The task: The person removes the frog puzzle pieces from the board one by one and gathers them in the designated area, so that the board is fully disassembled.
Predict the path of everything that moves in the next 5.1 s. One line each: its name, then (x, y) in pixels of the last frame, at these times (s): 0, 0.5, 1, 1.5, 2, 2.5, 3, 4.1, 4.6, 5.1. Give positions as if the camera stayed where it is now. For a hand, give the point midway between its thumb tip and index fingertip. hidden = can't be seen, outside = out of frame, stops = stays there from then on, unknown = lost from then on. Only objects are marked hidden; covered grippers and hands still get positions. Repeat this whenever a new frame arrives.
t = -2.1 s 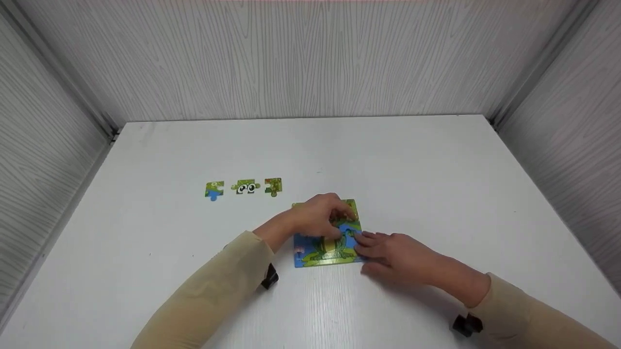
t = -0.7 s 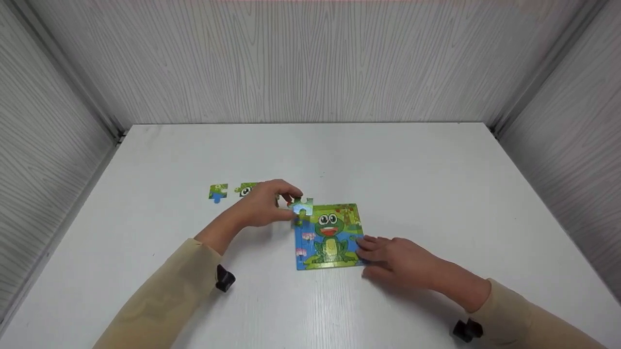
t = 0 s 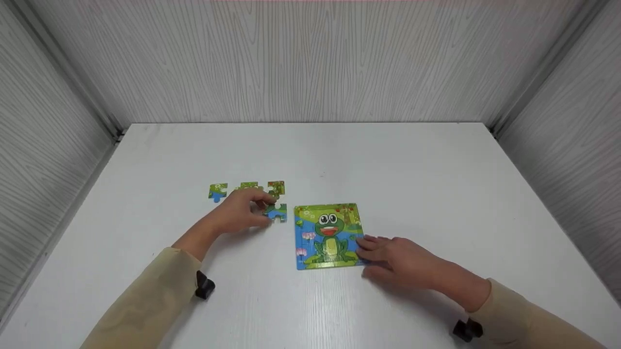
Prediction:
left hand: (271, 208) (270, 209) (271, 209) (271, 209) (294, 207) (323, 219) (324, 222) stops
right hand: (356, 257) (356, 257) (356, 257) (356, 257) (356, 257) (357, 257) (352, 254) (340, 254) stops

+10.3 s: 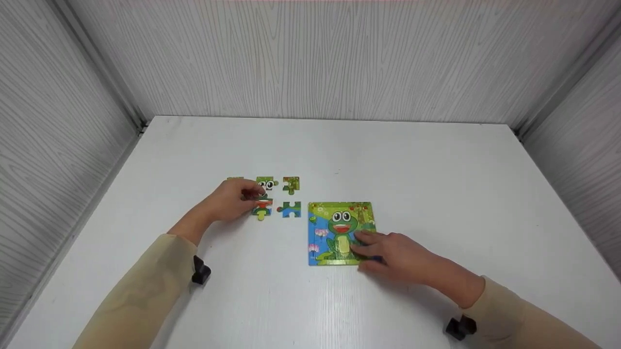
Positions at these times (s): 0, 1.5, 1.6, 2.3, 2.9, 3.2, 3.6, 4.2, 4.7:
left hand: (258, 195) (257, 196) (256, 196) (271, 191) (316, 215) (321, 224) stops
right hand: (351, 253) (352, 253) (351, 253) (351, 252) (352, 253) (351, 253) (351, 253) (336, 253) (335, 256)

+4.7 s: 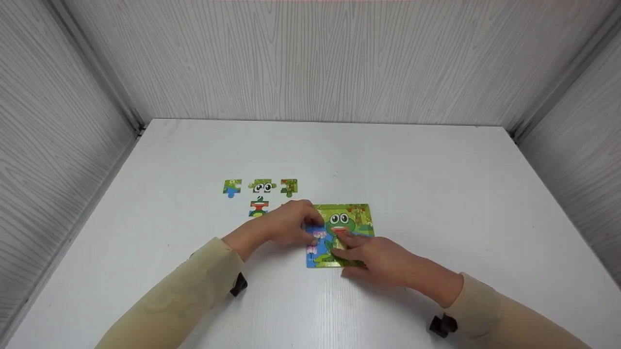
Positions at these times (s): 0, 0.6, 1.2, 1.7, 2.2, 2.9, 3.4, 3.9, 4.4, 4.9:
pink lotus puzzle piece: (319, 234) (319, 233) (319, 233) (319, 233) (322, 232) (320, 232) (319, 230) (319, 231) (311, 220) (269, 197)
left hand: (317, 229) (317, 229) (317, 228) (316, 229) (315, 229) (315, 231) (315, 231) (317, 232) (306, 215) (264, 193)

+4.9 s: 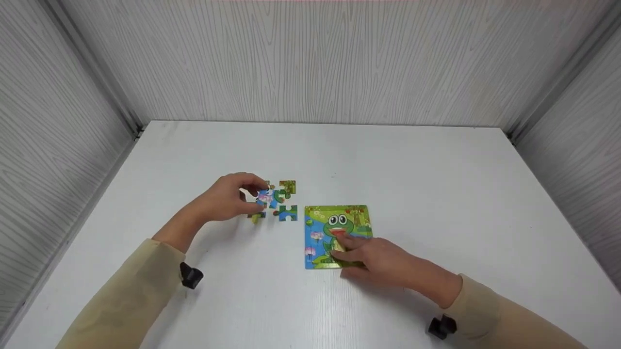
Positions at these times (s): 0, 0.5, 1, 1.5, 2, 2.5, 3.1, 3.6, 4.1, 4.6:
pink lotus puzzle piece: (268, 199) (237, 203) (226, 208) stops
left hand: (263, 194) (231, 197) (219, 202) (220, 205) (220, 205) (219, 204) (272, 198) (330, 223) (349, 236) (352, 239)

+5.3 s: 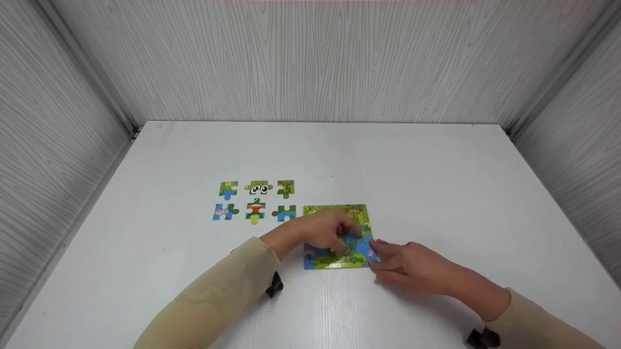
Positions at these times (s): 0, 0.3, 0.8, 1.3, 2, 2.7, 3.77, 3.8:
frog leg corner puzzle piece: (358, 249) (358, 249) (359, 247) (358, 244) (342, 229) (325, 220) (287, 224) (286, 225)
left hand: (351, 241) (350, 241) (352, 239) (350, 232) (336, 218) (316, 209) (280, 213) (279, 214)

